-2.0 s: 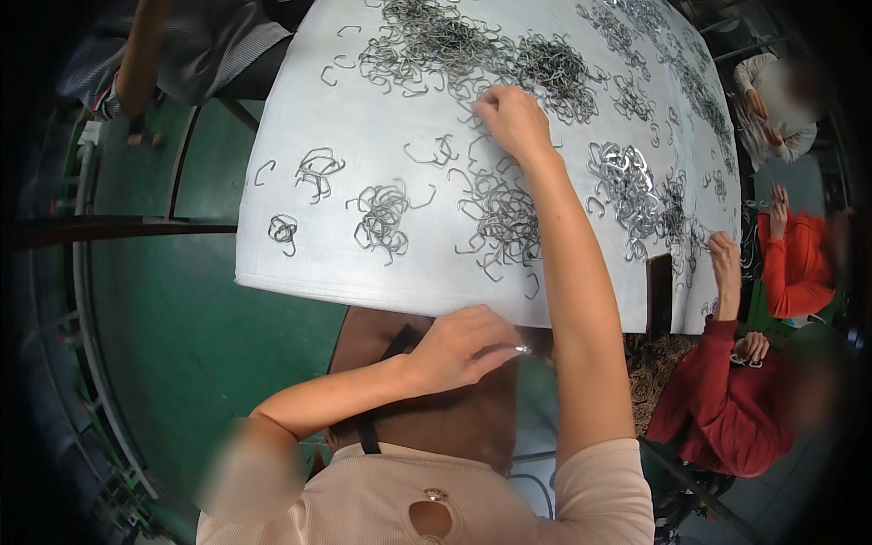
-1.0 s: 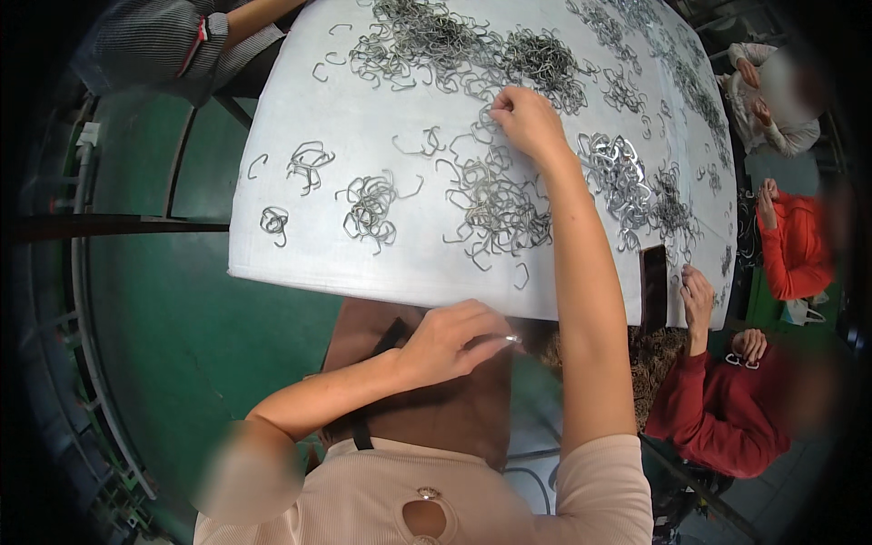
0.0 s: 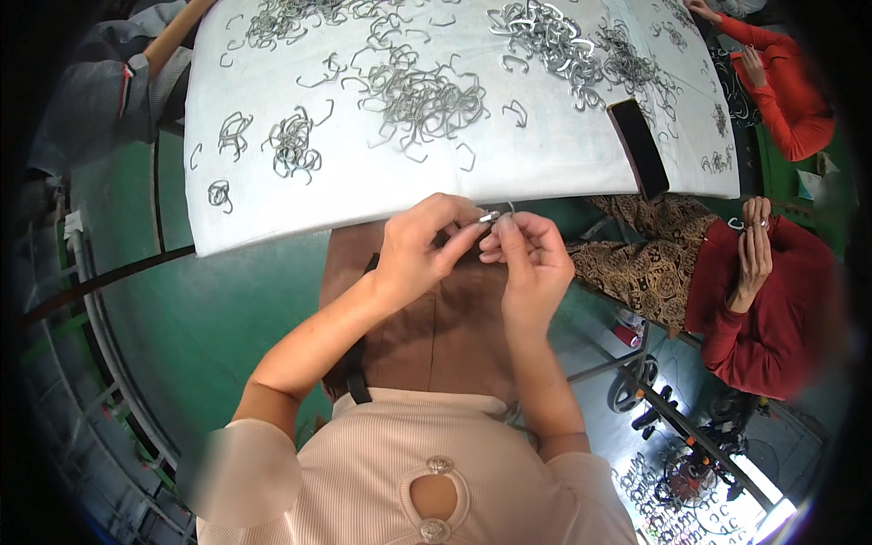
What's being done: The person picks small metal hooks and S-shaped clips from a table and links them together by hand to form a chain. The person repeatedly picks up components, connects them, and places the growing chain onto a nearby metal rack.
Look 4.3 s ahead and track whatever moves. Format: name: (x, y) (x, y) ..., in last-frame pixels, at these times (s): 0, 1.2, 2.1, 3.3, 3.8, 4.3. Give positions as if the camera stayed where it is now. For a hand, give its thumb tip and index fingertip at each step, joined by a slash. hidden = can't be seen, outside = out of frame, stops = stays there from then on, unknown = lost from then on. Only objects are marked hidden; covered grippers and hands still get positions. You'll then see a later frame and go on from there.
long chain of metal hooks and clips: (486, 219) (474, 211) (462, 205) (480, 211) (497, 209) (492, 205)
thin wire hook: (508, 211) (485, 209) hidden hidden hidden hidden
shiny metal clip: hidden hidden (474, 200) (487, 208) (517, 210) hidden
left hand: (474, 229)/(473, 215) (495, 72)/(491, 61) (465, 207)/(463, 195) (475, 221)/(472, 207) (469, 111)/(475, 99) (496, 29)/(495, 26)
right hand: (502, 221)/(503, 218) (485, 220)/(487, 217) (477, 219)/(487, 212) (527, 225)/(542, 214) (524, 230)/(546, 233) (502, 223)/(519, 225)

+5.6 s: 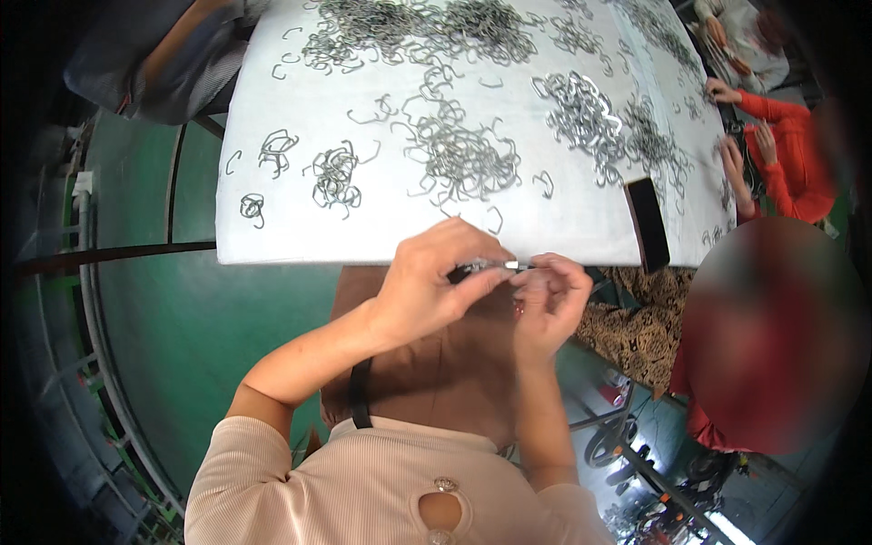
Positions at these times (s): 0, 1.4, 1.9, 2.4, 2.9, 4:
long chain of metal hooks and clips: (488, 266) (500, 285) (497, 274) (514, 273) (513, 269) (484, 275)
shiny metal clip: (512, 266) (501, 285) (505, 273) (533, 275) hidden hidden
thin wire hook: hidden (437, 95) (530, 274) (540, 280) (529, 277) (501, 269)
shiny metal clip: hidden hidden hidden hidden (548, 82) (492, 211)
left hand: (495, 272)/(496, 256) (486, 293)/(490, 277) (492, 283)/(495, 270) (502, 146)/(503, 139) (523, 91)/(534, 83) (485, 223)/(487, 208)
right hand: (530, 273)/(548, 260) (442, 96)/(449, 91) (531, 287)/(549, 282) (531, 291)/(550, 294) (519, 287)/(540, 288) (496, 283)/(512, 285)

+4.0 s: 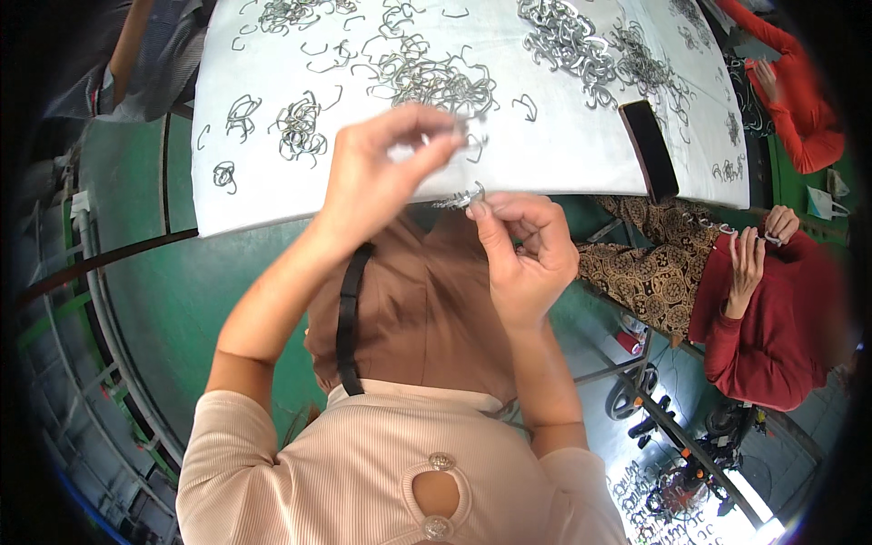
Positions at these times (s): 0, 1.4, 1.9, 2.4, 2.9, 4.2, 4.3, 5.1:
long chain of metal hooks and clips: (459, 200) (460, 203) (459, 211) (458, 209) (467, 209) (726, 341) (736, 364) (608, 508)
shiny metal clip: (461, 129) (464, 202) (464, 209) (461, 208) (476, 208) hidden hidden hidden
thin wire hook: hidden hidden hidden (368, 50) (504, 206) hidden hidden hidden
left hand: (453, 143)/(454, 127) (438, 220)/(439, 204) (436, 228)/(439, 208) (441, 223)/(439, 210) (456, 220)/(455, 208) (424, 159)/(440, 157) (440, 162)/(456, 163) (515, 304)/(519, 300)
right hand: (475, 209)/(493, 210) (180, 505)/(153, 485) (349, 44)/(357, 41) (364, 51)/(372, 49) (513, 217)/(546, 190) unknown

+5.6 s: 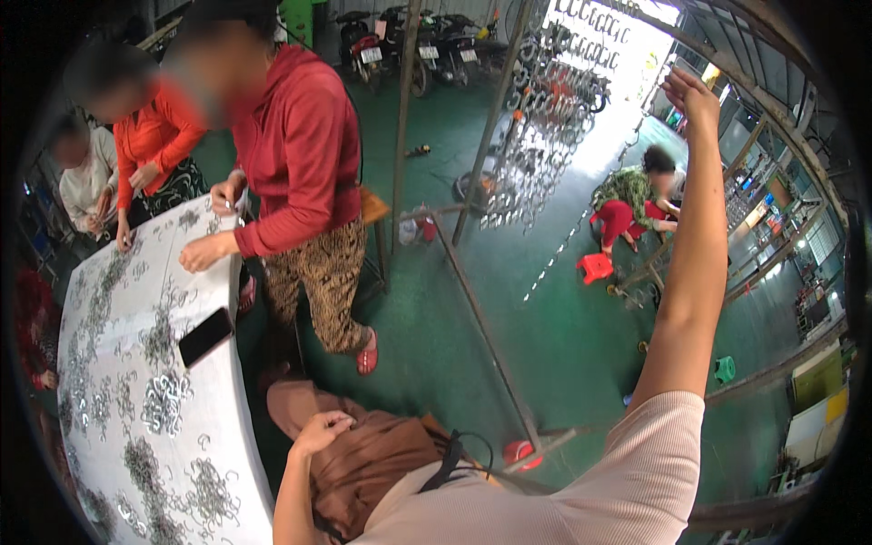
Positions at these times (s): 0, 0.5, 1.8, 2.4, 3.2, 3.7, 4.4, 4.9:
long chain of metal hooks and clips: (597, 204) (607, 142) hidden hidden hidden hidden hidden hidden
short chain of metal hooks and clips: hidden hidden hidden (530, 238) (538, 255) (480, 276) (433, 283) (396, 270)
left hand: (350, 424)/(350, 423) (326, 413)/(322, 412) (326, 408)/(324, 408) (326, 403)/(325, 403) (440, 306)/(443, 296) (492, 278)/(489, 263) (427, 285)/(426, 277) (384, 261)/(381, 255)
right hand: (672, 75)/(670, 68) (674, 22)/(674, 17) (655, 92)/(657, 99) (535, 231)/(541, 228) (552, 244)/(556, 244) (495, 269)/(499, 263) (529, 229)/(535, 229) (542, 240)/(545, 239)

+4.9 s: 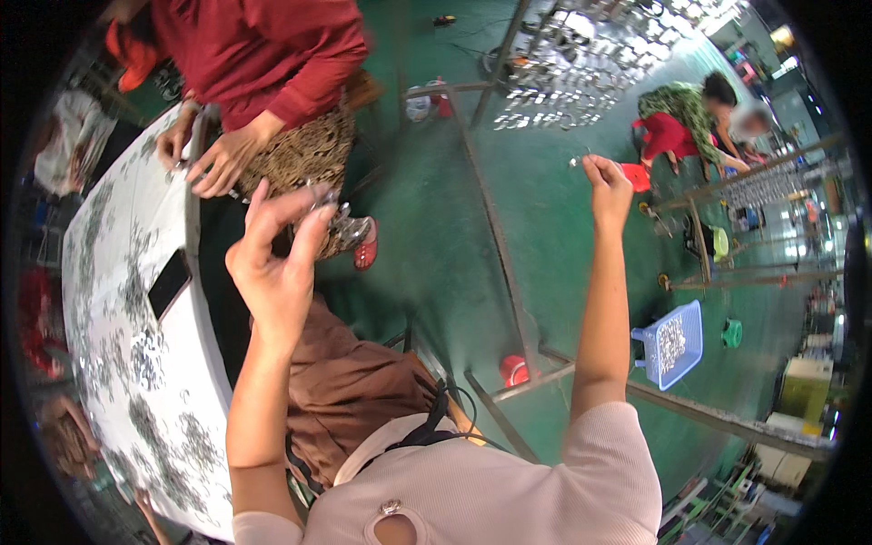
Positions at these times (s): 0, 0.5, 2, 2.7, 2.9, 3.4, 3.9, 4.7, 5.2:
short chain of metal hooks and clips: (341, 221) (183, 267) (229, 428) (231, 413) (232, 418) (230, 426) (245, 425) stops
metal clip with wire hook: (578, 159) (272, 269) (222, 424) hidden hidden hidden hidden hidden hidden
shiny metal clip: hidden hidden hidden (162, 368) (175, 399) (222, 428) (243, 423) stops
left hand: (322, 208)/(317, 199) (165, 250)/(149, 235) (240, 424)/(222, 424) (166, 375)/(163, 373) (179, 406)/(174, 403) (229, 435)/(223, 432) (251, 428)/(242, 426) stops
right hand: (585, 160)/(590, 159) (286, 271)/(288, 260) (228, 428)/(224, 422) (238, 411)/(234, 407) (238, 415)/(235, 411) (243, 423)/(237, 419) (192, 446)/(185, 447) (177, 437)/(180, 453) (185, 457)/(185, 455)

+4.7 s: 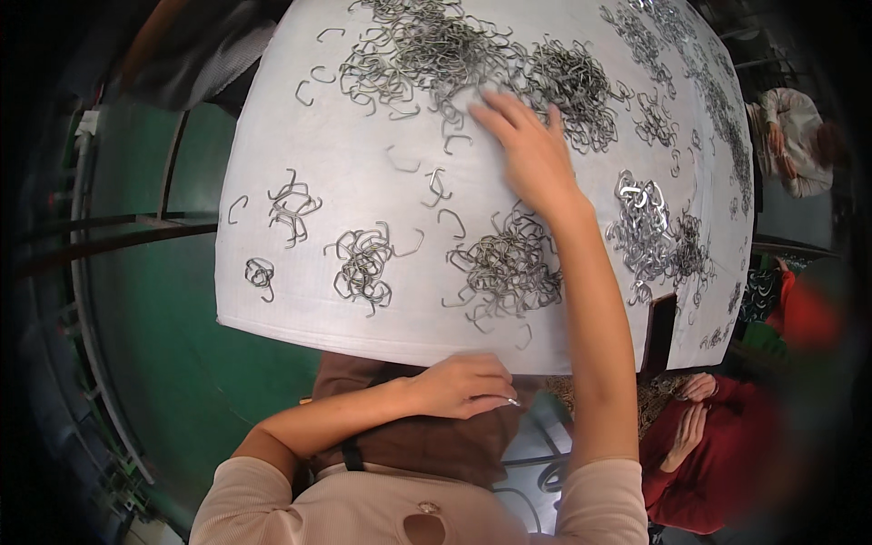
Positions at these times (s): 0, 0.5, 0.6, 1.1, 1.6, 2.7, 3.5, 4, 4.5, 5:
short chain of metal hooks and clips: (511, 402) (512, 399) (512, 399) (514, 387) (527, 397) (527, 397) (504, 380) (498, 392) (506, 390) (539, 408)
thin wire hook: hidden (455, 118) (451, 120) (555, 275) (546, 402) (533, 398) hidden hidden hidden hidden
shiny metal clip: hidden hidden hidden hidden hidden (572, 280) (519, 390) (502, 392) (513, 391) (543, 406)
thin wire hook: hidden hidden hidden hidden hidden hidden hidden (503, 166) (559, 369) (562, 417)
left hand: (502, 404)/(514, 397) (504, 403)/(513, 396) (503, 401)/(512, 395) (505, 390)/(510, 386) (513, 398)/(524, 392) (575, 281)/(574, 267) (504, 393)/(510, 385) (487, 396)/(493, 387) (495, 390)/(503, 385) (528, 404)/(539, 396)
right hand: (511, 138)/(481, 112) (469, 118)/(468, 111) (462, 114)/(468, 114) (555, 273)/(564, 256) (542, 411)/(554, 410) (529, 404)/(538, 410) (517, 392)/(529, 389) (511, 166)/(516, 163) (559, 377)/(575, 360) (554, 425)/(568, 424)

